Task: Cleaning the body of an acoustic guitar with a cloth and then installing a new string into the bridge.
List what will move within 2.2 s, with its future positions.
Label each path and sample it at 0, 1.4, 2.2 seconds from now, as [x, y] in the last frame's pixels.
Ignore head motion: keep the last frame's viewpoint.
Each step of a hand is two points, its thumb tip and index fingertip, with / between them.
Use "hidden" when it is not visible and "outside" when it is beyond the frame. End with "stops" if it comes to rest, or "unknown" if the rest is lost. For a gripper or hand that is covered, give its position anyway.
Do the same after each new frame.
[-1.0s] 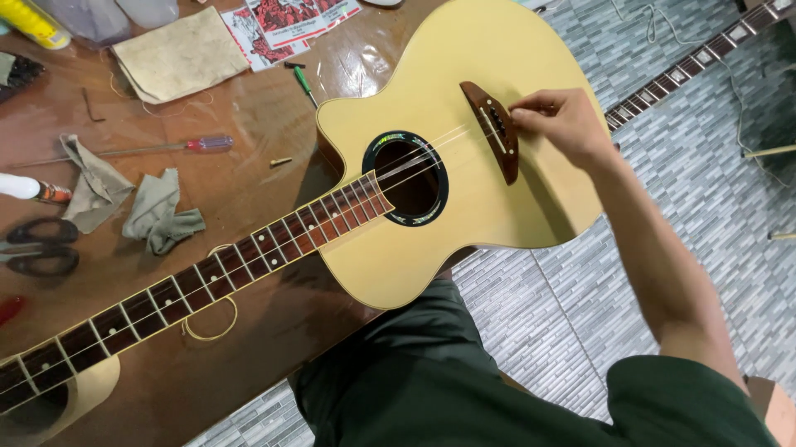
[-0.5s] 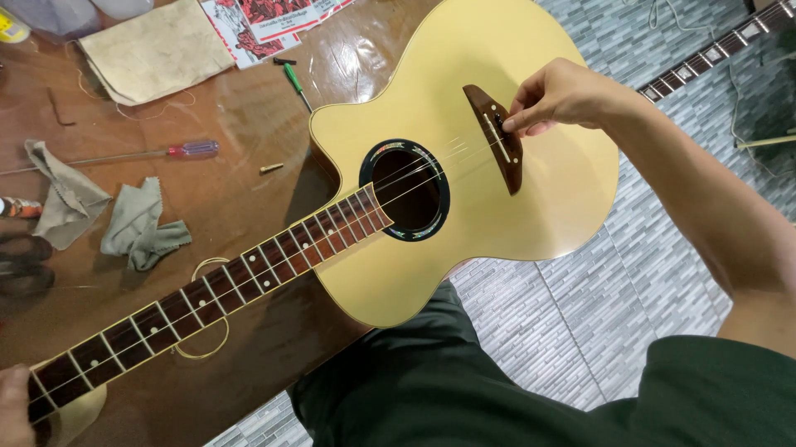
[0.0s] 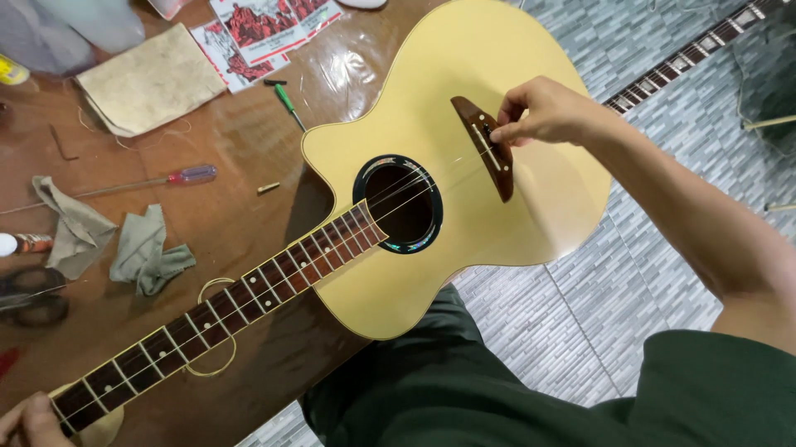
thin metal guitar string: [255, 302] outside outside
right hand: [493, 134]/[505, 130] outside outside

